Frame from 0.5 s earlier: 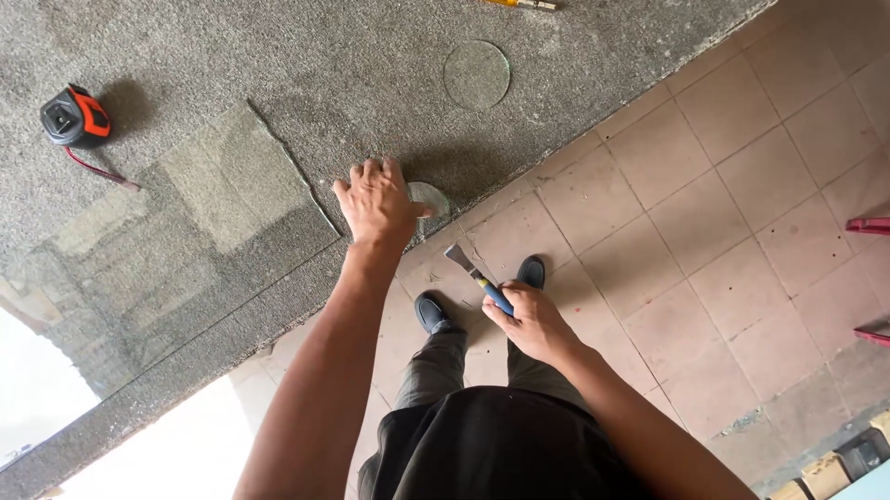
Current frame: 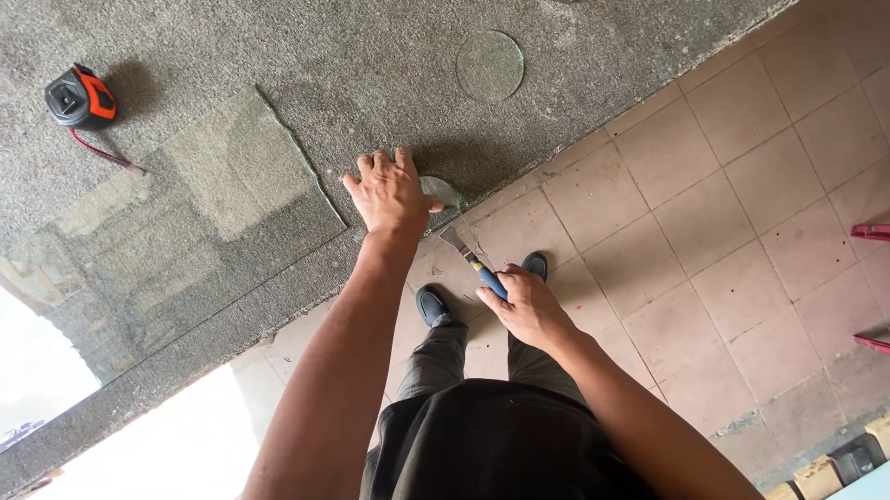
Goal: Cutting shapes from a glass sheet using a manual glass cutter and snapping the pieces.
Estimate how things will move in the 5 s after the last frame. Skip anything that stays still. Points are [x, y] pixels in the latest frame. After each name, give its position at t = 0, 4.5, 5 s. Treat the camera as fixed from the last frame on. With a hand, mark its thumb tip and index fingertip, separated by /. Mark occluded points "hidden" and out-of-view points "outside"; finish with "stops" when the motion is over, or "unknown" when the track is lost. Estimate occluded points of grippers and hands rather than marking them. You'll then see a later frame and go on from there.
blue-handled pliers: [476, 264] outside outside
round glass disc: [437, 200] [474, 66] [474, 66]

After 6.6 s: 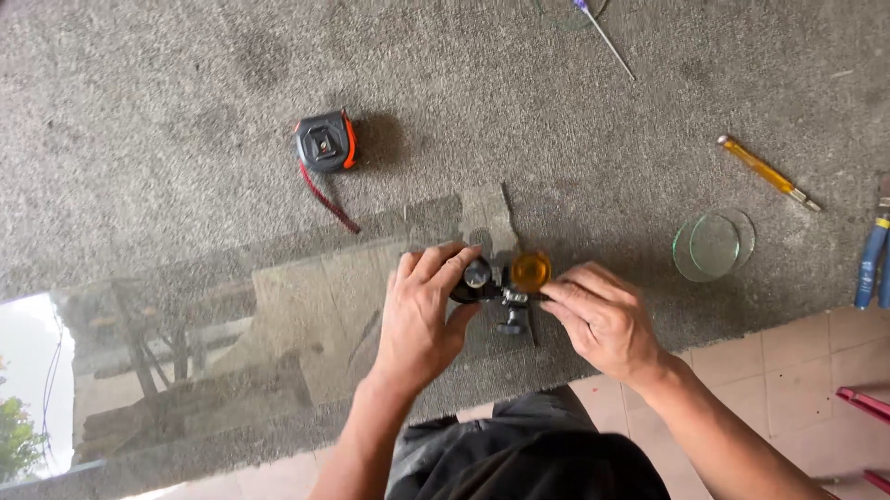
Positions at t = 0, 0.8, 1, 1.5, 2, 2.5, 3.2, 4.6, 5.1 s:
black circle cutter with orange knob: [509, 282] [506, 231] [510, 235] [505, 237] [508, 234] [508, 239] [506, 240] [487, 245] [504, 236]
left hand: [475, 313]/[479, 250] [470, 257]/[456, 227] [465, 261]/[454, 231] [492, 263]/[455, 222] [478, 256]/[468, 216] [479, 256]/[469, 214] [494, 259]/[465, 207] [480, 265]/[463, 218] [368, 272]/[323, 248]
right hand: [543, 297]/[533, 287] [588, 234]/[587, 233] [593, 238]/[592, 235] [595, 234]/[592, 234] [593, 221]/[591, 222] [592, 218]/[588, 223] [590, 216]/[584, 222] [464, 225]/[488, 238] [601, 199]/[601, 195]

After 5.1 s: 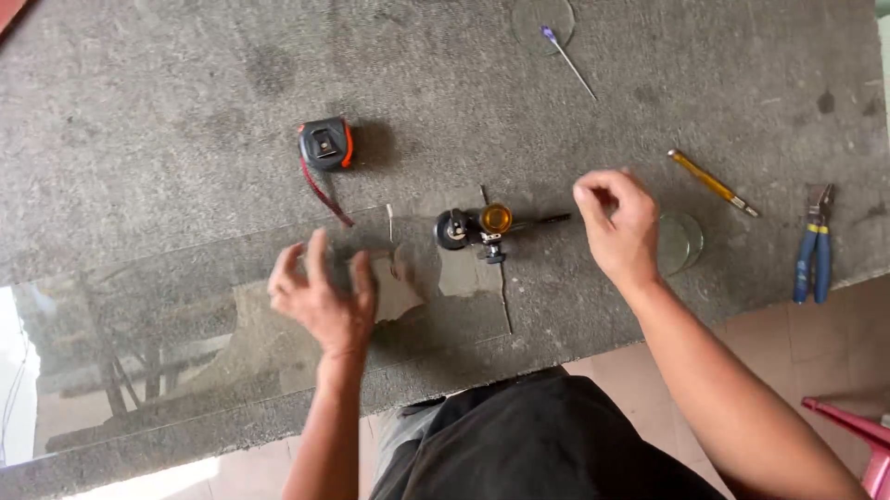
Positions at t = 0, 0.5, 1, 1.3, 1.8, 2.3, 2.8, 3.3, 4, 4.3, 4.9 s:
black and orange tape measure: [325, 144] [325, 144] [302, 146] [306, 138] [284, 137] [263, 99] [274, 72] [275, 90] stops
purple-tipped oil swab: [569, 62] [569, 62] [569, 62] [569, 62] [569, 62] [567, 65] [535, 122] [473, 192] [492, 187] [468, 171] [497, 186]
left hand: [367, 254]/[327, 229] [374, 158]/[317, 108] [327, 148]/[278, 115] [330, 144]/[301, 113] [317, 153]/[273, 109] [298, 85]/[231, 75] [306, 91]/[241, 28] [298, 228]/[229, 219] stops
right hand: [572, 190]/[572, 187] [681, 234]/[673, 235] [589, 221]/[597, 202] [562, 225]/[566, 211] [600, 98]/[613, 87] [583, 78]/[599, 78] [573, 134]/[563, 127] [502, 168]/[498, 174] [521, 151]/[511, 165] [488, 160]/[484, 157] [523, 200]/[524, 204]

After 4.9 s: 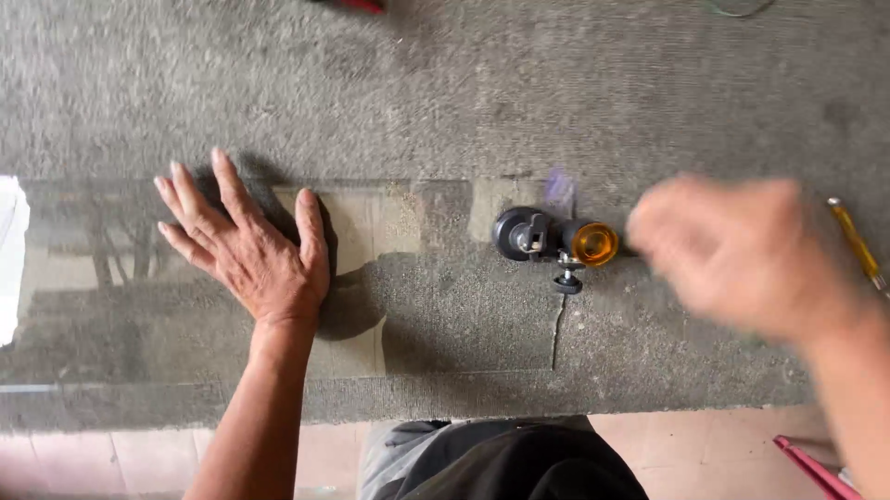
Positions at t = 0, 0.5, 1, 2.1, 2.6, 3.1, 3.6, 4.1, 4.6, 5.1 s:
black circle cutter with orange knob: [565, 240] [565, 240] [565, 240] [568, 234] [553, 224] [552, 258] [509, 262] [447, 311] [487, 250] [568, 212]
purple-tipped oil swab: [587, 199] [517, 280] [564, 315] [734, 47] stops
right hand: [628, 238]/[625, 243] [537, 311]/[536, 322] [593, 339]/[595, 346] [649, 242]/[651, 229] [632, 248]/[638, 253] [633, 262]/[644, 268] [448, 319]/[464, 338] [480, 311]/[455, 271] [447, 244]/[439, 139] [599, 192]/[678, 139]

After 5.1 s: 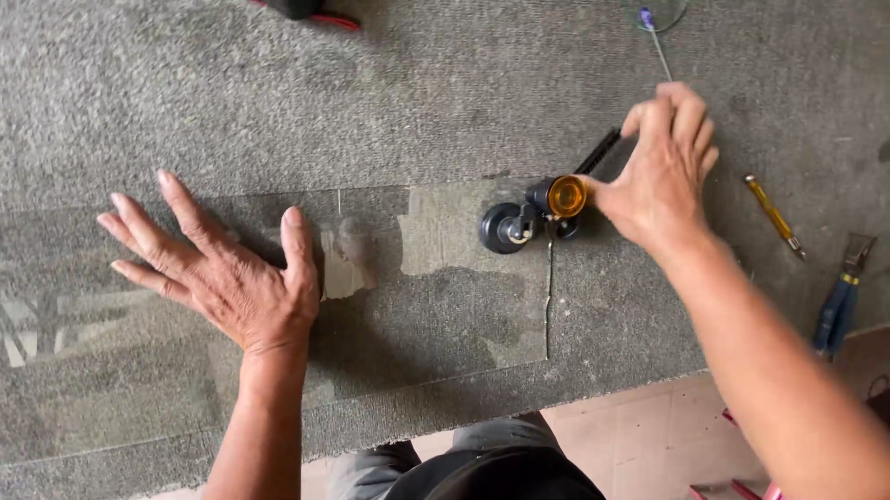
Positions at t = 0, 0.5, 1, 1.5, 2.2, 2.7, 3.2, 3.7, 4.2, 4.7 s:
black circle cutter with orange knob: [545, 208] [549, 225] [542, 231] [512, 238] [543, 121] [474, 40] [474, 40] [474, 40] [491, 50] [557, 375]
yellow pen-style glass cutter: [775, 215] [775, 215] [775, 215] [775, 215] [735, 202] [661, 219] [548, 247] [621, 210] [667, 190] [667, 190]
left hand: [295, 209]/[159, 179] [304, 209]/[170, 174] [304, 212]/[177, 177] [519, 273]/[506, 203] [536, 150]/[525, 135] [453, 81]/[366, 27] [310, 257]/[216, 231] [364, 236]/[280, 185] [463, 94]/[451, 57] [519, 392]/[533, 345]
right hand: [570, 188]/[633, 134] [576, 223]/[634, 203] [568, 237]/[626, 228] [496, 247]/[506, 222] [766, 218]/[787, 202] [684, 244]/[701, 229] [583, 266]/[582, 264] [655, 232]/[654, 224] [643, 224]/[646, 212] [611, 329]/[583, 334]

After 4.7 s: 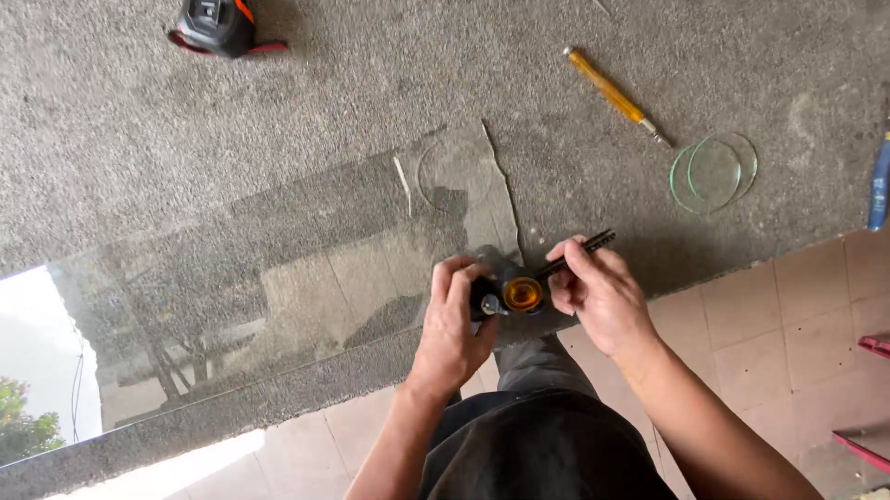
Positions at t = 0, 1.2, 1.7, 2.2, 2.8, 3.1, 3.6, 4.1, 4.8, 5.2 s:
black circle cutter with orange knob: [512, 293] [512, 265] [512, 254] [511, 254] [510, 260] [511, 259] [509, 261] [484, 265] [496, 267] [512, 260]
left hand: [492, 318]/[487, 271] [481, 290]/[470, 243] [488, 275]/[456, 251] [508, 280]/[464, 239] [497, 279]/[470, 236] [498, 281]/[478, 238] [498, 285]/[476, 241] [492, 286]/[473, 243] [489, 289]/[471, 257] [286, 270]/[226, 274]
right hand: [571, 245]/[550, 256] [589, 238]/[593, 232] [590, 246]/[594, 241] [596, 233]/[589, 232] [599, 225]/[584, 225] [598, 225]/[586, 227] [550, 262]/[563, 242] [469, 275]/[488, 268] [461, 247]/[484, 252] [626, 198]/[627, 198]

